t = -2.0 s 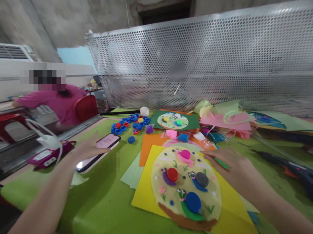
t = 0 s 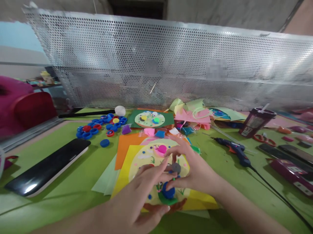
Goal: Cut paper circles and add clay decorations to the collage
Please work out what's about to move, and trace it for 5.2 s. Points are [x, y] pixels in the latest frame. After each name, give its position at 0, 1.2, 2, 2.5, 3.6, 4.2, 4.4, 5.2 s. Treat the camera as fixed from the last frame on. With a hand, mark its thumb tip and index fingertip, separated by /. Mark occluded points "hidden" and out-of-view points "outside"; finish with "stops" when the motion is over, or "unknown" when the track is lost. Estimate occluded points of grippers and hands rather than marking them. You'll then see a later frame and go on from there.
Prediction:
left hand: [159, 202]/[167, 164] [166, 197]/[179, 186] [170, 192]/[187, 185] [169, 187]/[183, 181] [160, 189]/[163, 155] [160, 193]/[170, 164] [166, 194]/[182, 179] [167, 190]/[181, 179]
right hand: [164, 187]/[164, 143] [172, 172]/[158, 147] [161, 173]/[153, 150] [163, 167]/[155, 154] [154, 191]/[160, 165] [159, 180]/[159, 164] [152, 178]/[154, 169] [160, 169]/[156, 158]

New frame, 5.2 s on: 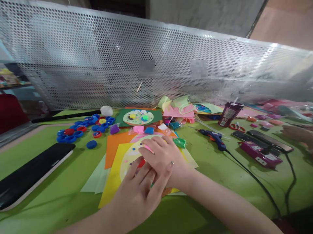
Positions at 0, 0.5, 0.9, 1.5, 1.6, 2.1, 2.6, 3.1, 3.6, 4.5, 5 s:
left hand: [156, 179]/[167, 167] [152, 179]/[165, 165] [152, 180]/[166, 167] [147, 177]/[143, 141] [149, 184]/[149, 145] [147, 180]/[151, 144] [153, 178]/[148, 143] [147, 169]/[151, 162] [148, 168]/[150, 170] [145, 184]/[151, 169] [150, 188]/[163, 173]
right hand: [150, 162]/[146, 152] [151, 164]/[146, 150] [153, 158]/[147, 148] [150, 173]/[150, 152] [148, 176]/[146, 155] [149, 178]/[146, 151] [152, 182]/[148, 158] [146, 186]/[148, 161] [140, 180]/[149, 170] [151, 167]/[149, 164] [149, 174]/[147, 171]

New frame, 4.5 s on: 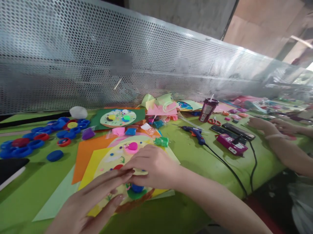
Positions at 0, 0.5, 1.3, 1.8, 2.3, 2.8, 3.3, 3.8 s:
left hand: [119, 196]/[127, 176] [124, 201]/[135, 184] [124, 192]/[127, 158] [126, 187]/[135, 171] [120, 194]/[120, 158] [120, 188]/[115, 152] [123, 191]/[124, 162] [119, 194]/[121, 161]
right hand: [126, 175]/[124, 172] [125, 182]/[124, 179] [125, 173]/[130, 167] [126, 167]/[128, 167] [129, 165]/[136, 163] [125, 169]/[133, 160] [119, 171]/[128, 165] [122, 170]/[130, 164]

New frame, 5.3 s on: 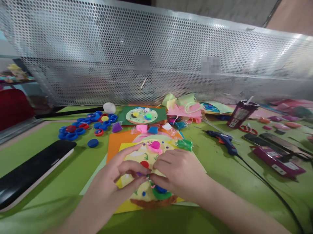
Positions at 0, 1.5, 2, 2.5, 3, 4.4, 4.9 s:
small piece of green clay: [148, 177] [149, 178] [147, 186] [145, 182] [153, 185] [157, 172] hidden
left hand: [144, 175]/[142, 149] [143, 181]/[149, 172] [141, 185]/[144, 183] [143, 178]/[144, 157] [144, 179]/[145, 167] [135, 172]/[142, 150] [162, 205]/[168, 166]
right hand: [151, 174]/[158, 172] [148, 182]/[155, 188] [145, 193]/[148, 193] [149, 180]/[149, 188] [147, 179]/[146, 187] [147, 180]/[161, 177] [149, 171]/[158, 173]

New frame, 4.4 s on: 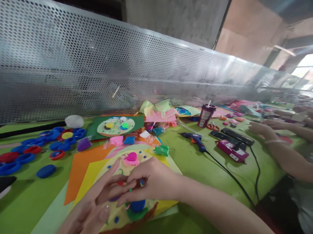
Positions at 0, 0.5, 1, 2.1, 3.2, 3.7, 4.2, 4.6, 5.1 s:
small piece of green clay: [131, 190] hidden hidden hidden hidden hidden hidden [137, 190] [138, 195]
left hand: [104, 198]/[112, 168] [136, 229]/[136, 183] [133, 227]/[138, 190] unknown
right hand: [117, 205]/[135, 195] [122, 192]/[133, 191] [122, 190]/[138, 191] [115, 207]/[140, 193] unknown

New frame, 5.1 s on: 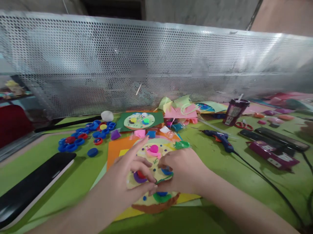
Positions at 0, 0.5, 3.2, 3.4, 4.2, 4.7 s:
small piece of green clay: [163, 180] [174, 174] [177, 176] [176, 176] [156, 158] hidden
left hand: [153, 176]/[148, 137] [138, 159]/[132, 157] unknown
right hand: [152, 190]/[165, 172] [151, 191]/[159, 182] [170, 144]/[146, 214] [171, 138]/[138, 182] [157, 161]/[160, 161] [157, 161]/[158, 164]

